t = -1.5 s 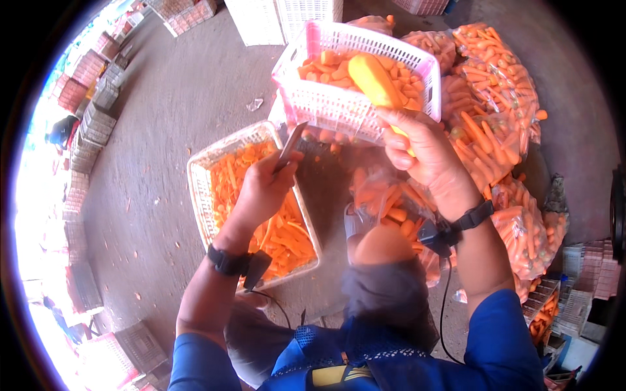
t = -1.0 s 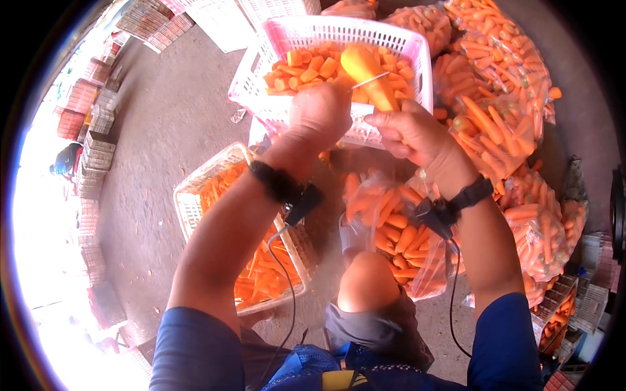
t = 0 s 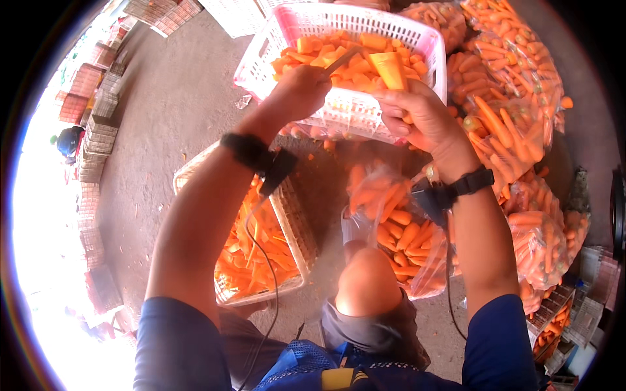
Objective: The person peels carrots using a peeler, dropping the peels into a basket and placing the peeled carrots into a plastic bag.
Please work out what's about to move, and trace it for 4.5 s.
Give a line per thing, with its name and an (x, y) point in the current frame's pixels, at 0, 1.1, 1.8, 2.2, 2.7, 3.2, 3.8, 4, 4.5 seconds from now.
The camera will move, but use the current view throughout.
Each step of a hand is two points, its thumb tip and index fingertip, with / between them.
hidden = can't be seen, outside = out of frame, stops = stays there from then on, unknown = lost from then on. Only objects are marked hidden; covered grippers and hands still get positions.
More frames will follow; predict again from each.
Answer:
knife with peeler handle: (335, 65) (179, 237) (174, 235) (155, 237) (170, 244) (159, 239) (175, 232) (194, 222) (210, 240)
smooth tapered carrot: (394, 82) (209, 289) (238, 275) (244, 270) (250, 264) (249, 264) (236, 263) (241, 257) (274, 111)
left hand: (326, 88)/(322, 89) (194, 252)/(213, 248) (184, 235)/(205, 235) (176, 231)/(188, 233) (192, 239)/(202, 234) (180, 228)/(187, 224) (195, 231)/(205, 232) (211, 236)/(219, 244) (227, 252)/(234, 258)
right hand: (384, 98)/(386, 100) (223, 296)/(216, 282) (248, 281)/(248, 275) (258, 280)/(261, 282) (260, 271)/(261, 265) (264, 270)/(263, 271) (253, 270)/(257, 270) (257, 266)/(259, 267) (278, 173)/(249, 176)

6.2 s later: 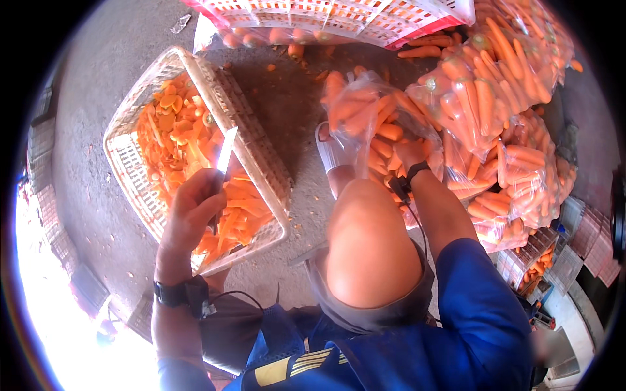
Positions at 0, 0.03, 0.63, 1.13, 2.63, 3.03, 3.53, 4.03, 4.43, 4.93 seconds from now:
knife with peeler handle: (222, 166) (219, 169) (163, 240) (134, 294) (129, 225) (173, 226) (188, 228) (197, 213) (198, 207) (200, 198)
thick split carrot: hidden hidden (300, 139) (121, 276) (167, 218) (183, 192) (185, 178) (180, 192) (177, 195) (174, 209)
left hand: (222, 197)/(227, 180) (220, 198)/(225, 181) (180, 260)/(177, 231) (155, 322)/(150, 279) (153, 247)/(151, 230) (171, 242)/(167, 236) (178, 239)/(175, 232) (186, 227)/(184, 218) (188, 222)/(190, 217) (185, 223)/(184, 213)
right hand: (397, 143)/(408, 142) (397, 143)/(409, 141) (322, 117)/(296, 81) (95, 270)/(92, 220) (137, 190)/(146, 195) (168, 157)/(165, 174) (178, 149)/(178, 169) (172, 162)/(174, 190) (168, 174)/(177, 191) (172, 200)/(174, 199)

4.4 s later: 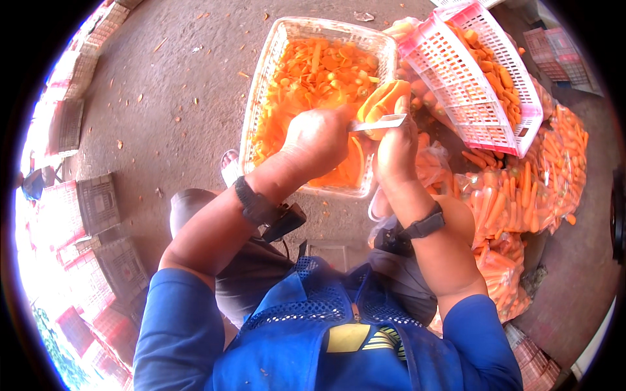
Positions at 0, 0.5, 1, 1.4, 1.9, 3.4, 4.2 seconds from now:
knife with peeler handle: (364, 125) (376, 122) (360, 106) (358, 119) (356, 135) (361, 132) (357, 109)
thick split carrot: (382, 108) (375, 111) (352, 130) (350, 144) (365, 125) (364, 128) (376, 129)
left hand: (345, 126)/(343, 125) (341, 125)/(345, 119) (347, 130)/(341, 115) (323, 116)/(322, 117) (333, 136)/(331, 136) (343, 140)/(337, 136) (338, 121)/(334, 123)
right hand: (407, 98)/(378, 105) (396, 107)/(376, 107) (384, 118)/(357, 119) (370, 127)/(340, 135) (388, 113)/(362, 116) (384, 115)/(359, 128) (397, 108)/(374, 110)

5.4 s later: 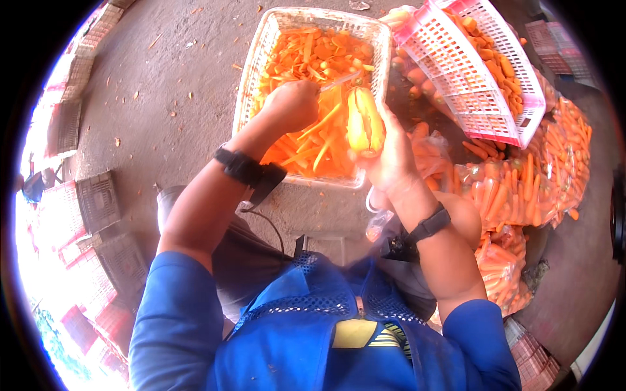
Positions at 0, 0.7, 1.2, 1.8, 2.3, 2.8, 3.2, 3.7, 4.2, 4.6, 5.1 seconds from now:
knife with peeler handle: (331, 84) (327, 91) (323, 97) (303, 99) (335, 117) (340, 131) (352, 125) (341, 108) (327, 90) (315, 74) (292, 41)
thick split carrot: (365, 122) (344, 144) (377, 100) (340, 149) (352, 132) (349, 134) (348, 136) (359, 130) (367, 128) (363, 125) (345, 128)
left hand: (315, 99)/(311, 102) (309, 125)/(305, 125) (350, 112)/(352, 122) (326, 112)/(332, 101) (317, 125)/(315, 124) (316, 135)/(320, 133) (321, 135)/(325, 133) (322, 122)/(317, 122) (314, 114)/(311, 114) (343, 100)/(343, 100) (336, 54)/(346, 56)
right hand: (382, 105)/(359, 108) (343, 144)/(331, 136) (395, 93)/(371, 83) (344, 144)/(328, 136) (339, 127)/(332, 119) (336, 152)/(332, 130) (337, 156)/(337, 130) (354, 121)/(342, 121) (380, 98)/(358, 99) (386, 89)/(350, 94) (356, 100)/(336, 107)

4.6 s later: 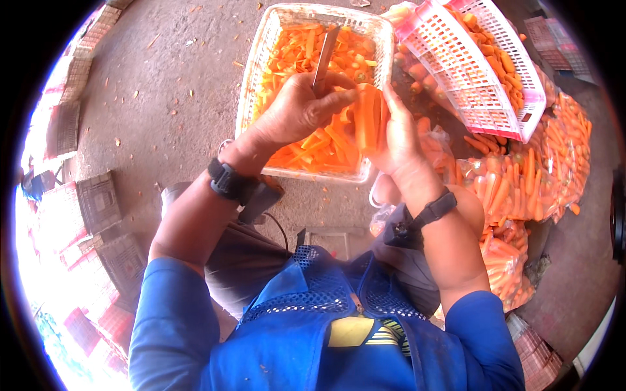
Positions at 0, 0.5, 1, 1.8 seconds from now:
knife with peeler handle: (323, 68) (301, 35) (326, 81) (347, 102)
thick split carrot: (370, 119) (352, 122) hidden hidden
left hand: (350, 94)/(351, 95) (346, 49)/(354, 51) (380, 110)/(381, 111) (379, 142)/(381, 137)
right hand: (392, 84)/(357, 89) (363, 94)/(343, 102) (365, 100)/(342, 90) (376, 97)/(344, 97)

